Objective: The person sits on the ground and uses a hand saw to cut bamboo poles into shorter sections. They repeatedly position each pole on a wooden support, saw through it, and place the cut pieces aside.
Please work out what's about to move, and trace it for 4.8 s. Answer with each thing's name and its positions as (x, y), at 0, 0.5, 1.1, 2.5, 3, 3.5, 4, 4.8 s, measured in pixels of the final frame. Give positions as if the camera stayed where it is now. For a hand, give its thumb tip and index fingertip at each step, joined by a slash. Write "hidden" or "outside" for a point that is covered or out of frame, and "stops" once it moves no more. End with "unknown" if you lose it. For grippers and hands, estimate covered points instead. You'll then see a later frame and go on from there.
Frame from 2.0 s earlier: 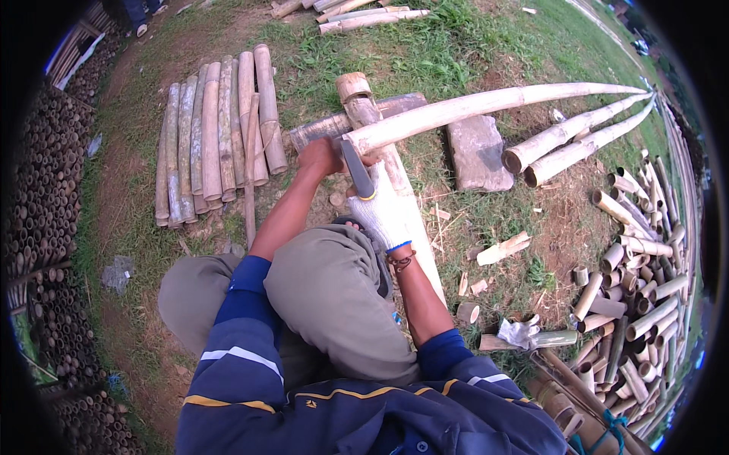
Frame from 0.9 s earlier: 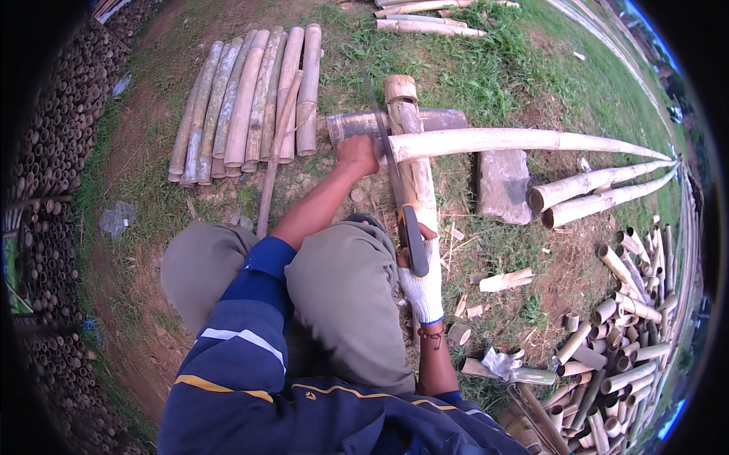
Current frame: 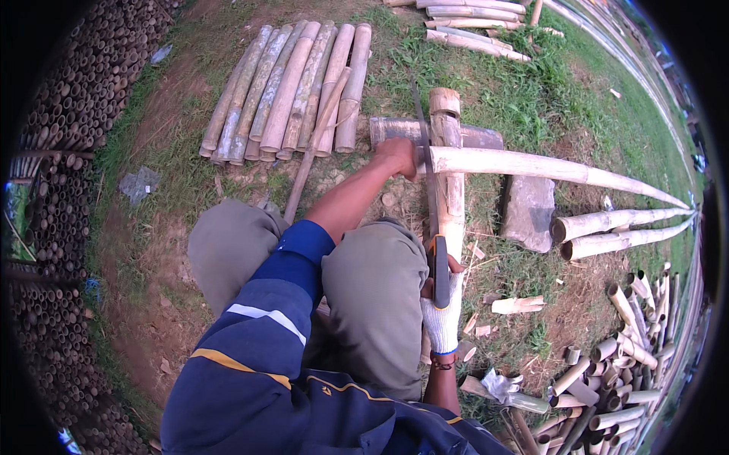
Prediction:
hand saw with black and yellow handle: (434, 205) (433, 176) (438, 170) (435, 272) (432, 217) (433, 174) (435, 201) (436, 287)
right hand: (428, 281)/(445, 256) (433, 239)/(447, 213) (433, 222)/(448, 196) (424, 344)/(442, 319) (425, 277)/(442, 257) (428, 230)/(441, 207) (434, 262)/(449, 236) (421, 362)/(445, 334)

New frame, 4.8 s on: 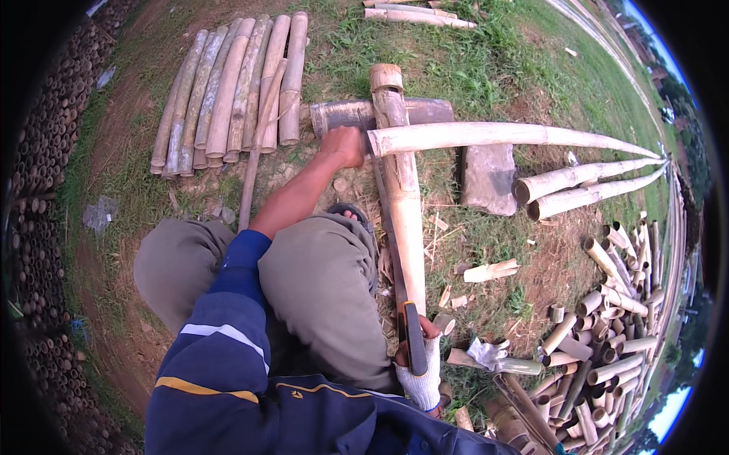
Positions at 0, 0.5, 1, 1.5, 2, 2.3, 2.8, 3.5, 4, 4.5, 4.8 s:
hand saw with black and yellow handle: (398, 267) (382, 219) (373, 166) (376, 185) (396, 285) (381, 165) (386, 187) (380, 174) (392, 236) (398, 266) (380, 153)
long bamboo pole: (515, 133) (520, 123) (531, 137) (530, 139) (518, 133) (521, 133) (520, 135) (515, 133) (510, 132) (512, 133) (520, 135)
left hand: (360, 166)/(351, 150) (343, 159)/(334, 138) (357, 164)/(347, 143) (359, 165)/(348, 146) (357, 168)/(349, 147) (360, 162)/(351, 146) (363, 162)/(352, 153) (360, 163)/(351, 154) (359, 170)/(350, 147) (359, 167)/(351, 143) (362, 162)/(355, 145)
right hand: (397, 345)/(416, 312) (369, 284)/(389, 246) (368, 199)/(386, 173) (368, 234)/(384, 207) (393, 338)/(411, 306) (372, 209)/(387, 180) (389, 242)/(400, 215) (384, 228)/(396, 199) (397, 298)/(410, 268) (400, 328)/(413, 299) (379, 195)/(391, 171)

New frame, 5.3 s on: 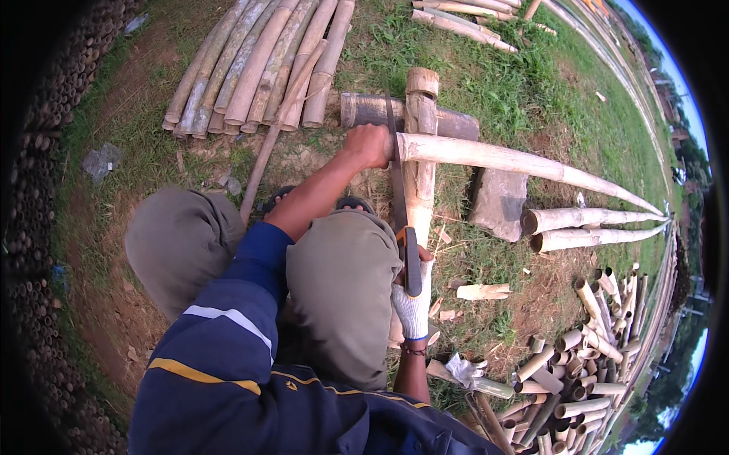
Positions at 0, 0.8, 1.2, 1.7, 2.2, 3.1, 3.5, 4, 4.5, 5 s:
hand saw with black and yellow handle: (401, 205) (404, 153) (398, 252) (396, 259) (402, 180) (399, 251) (398, 196) (398, 171) (387, 230) (401, 222)
left hand: (382, 162)/(377, 141) (383, 162)/(381, 140) (380, 161)/(378, 139) (378, 163)/(376, 140) (384, 160)/(381, 138) (380, 165)/(376, 142) (382, 162)/(379, 137) (381, 163)/(378, 139) (372, 164)/(372, 138) (362, 140)/(353, 109)
right hand: (398, 269)/(413, 244) (395, 199)/(410, 178) (387, 306)/(402, 280) (386, 317)/(403, 291) (390, 236)/(408, 213) (389, 313)/(405, 286) (384, 233)/(405, 210) (384, 211)/(402, 186) (378, 269)/(396, 246) (402, 300)/(413, 283)

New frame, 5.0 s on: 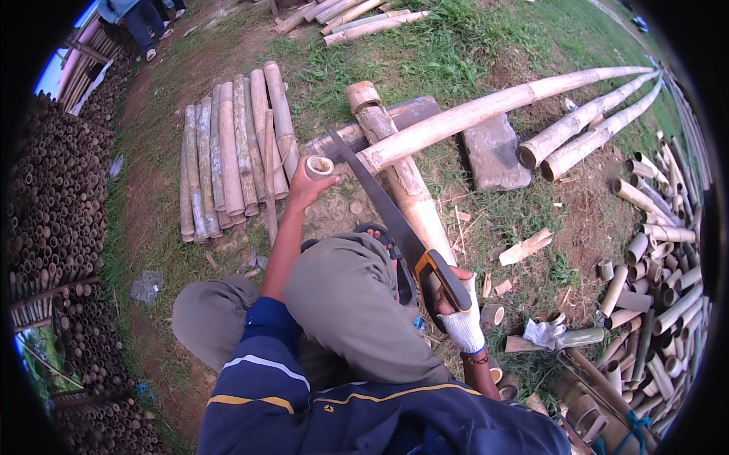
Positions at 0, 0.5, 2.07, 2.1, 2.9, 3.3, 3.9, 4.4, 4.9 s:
hand saw with black and yellow handle: (401, 227) (416, 258) (477, 236) (476, 236) (497, 215) (497, 211) (497, 224) (498, 220) (495, 213)
long bamboo pole: (501, 101) (501, 101) (514, 99) (513, 98) (406, 144) stops
thin bamboo measuring stick: (269, 176) hidden hidden hidden (273, 184) (266, 194) (253, 219) (207, 214) (277, 188)
short bamboo ring piece: (319, 168) (514, 75) hidden hidden hidden hidden hidden hidden hidden
left hand: (338, 178)/(318, 157) (429, 152)/(404, 88) (313, 211)/(311, 183) (303, 217)/(303, 188) (272, 258)/(245, 244) (284, 252)/(266, 241) (230, 276)/(221, 271) (190, 253)/(182, 254) (249, 228)/(234, 225)
right hand: (437, 295)/(441, 274) (436, 306)/(437, 293) (467, 290)/(462, 287) (464, 291)/(459, 288) (482, 294)/(477, 293) (481, 289)/(472, 292) (481, 296)/(478, 295) (481, 295)/(474, 294) (479, 290)/(468, 288)

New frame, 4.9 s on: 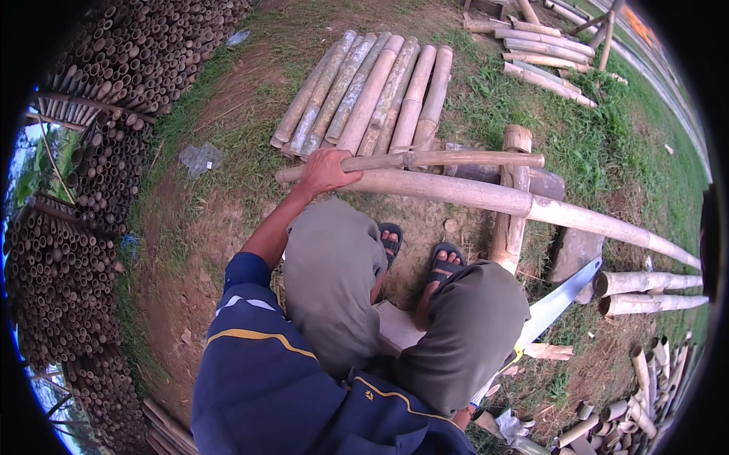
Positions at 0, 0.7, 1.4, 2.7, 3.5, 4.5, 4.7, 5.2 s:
hand saw with black and yellow handle: (547, 311) (548, 339) (536, 325) (524, 232) (524, 207) (517, 260) (523, 216) (524, 215)
long bamboo pole: (527, 205) (551, 213) (570, 213) (543, 208) stops
thin bamboo measuring stick: (408, 160) (422, 180) (438, 187) (405, 177) (408, 178) (394, 177) (400, 174) hidden
left hand: (360, 174)/(345, 160) (401, 185)/(409, 164) (472, 209)/(490, 163) (471, 217)/(485, 175) (476, 214)/(478, 183) (477, 219)/(475, 190) (481, 216)/(480, 185) (477, 214)/(479, 178)
right hand: (492, 361)/(484, 353) (510, 384)/(509, 378) (483, 381)/(497, 381) (500, 289)/(520, 274) (504, 267)/(524, 249) (503, 327)/(511, 318) (508, 281)/(520, 265) (510, 274)/(526, 260)

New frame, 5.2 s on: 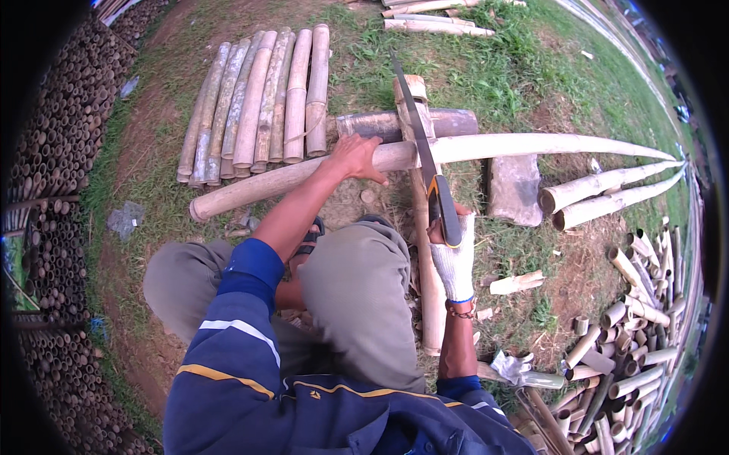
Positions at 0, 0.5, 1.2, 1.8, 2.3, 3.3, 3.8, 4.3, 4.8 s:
hand saw with black and yellow handle: (426, 159) (419, 176) (415, 174) (414, 177) (412, 154) (425, 265) (421, 273) (419, 230) (410, 166)
left hand: (384, 176)/(375, 140) (368, 181)/(361, 148) (363, 178)/(359, 146) (366, 181)/(363, 150) (366, 176)/(361, 143) (362, 182)/(356, 150) stops
right hand: (433, 223)/(446, 203) (422, 239)/(434, 213) (417, 229)/(428, 198) (418, 225)/(428, 194) (410, 190)/(421, 159) (422, 321)/(437, 290) (413, 333)/(432, 299) (415, 282)/(431, 251) (407, 215)/(421, 185)

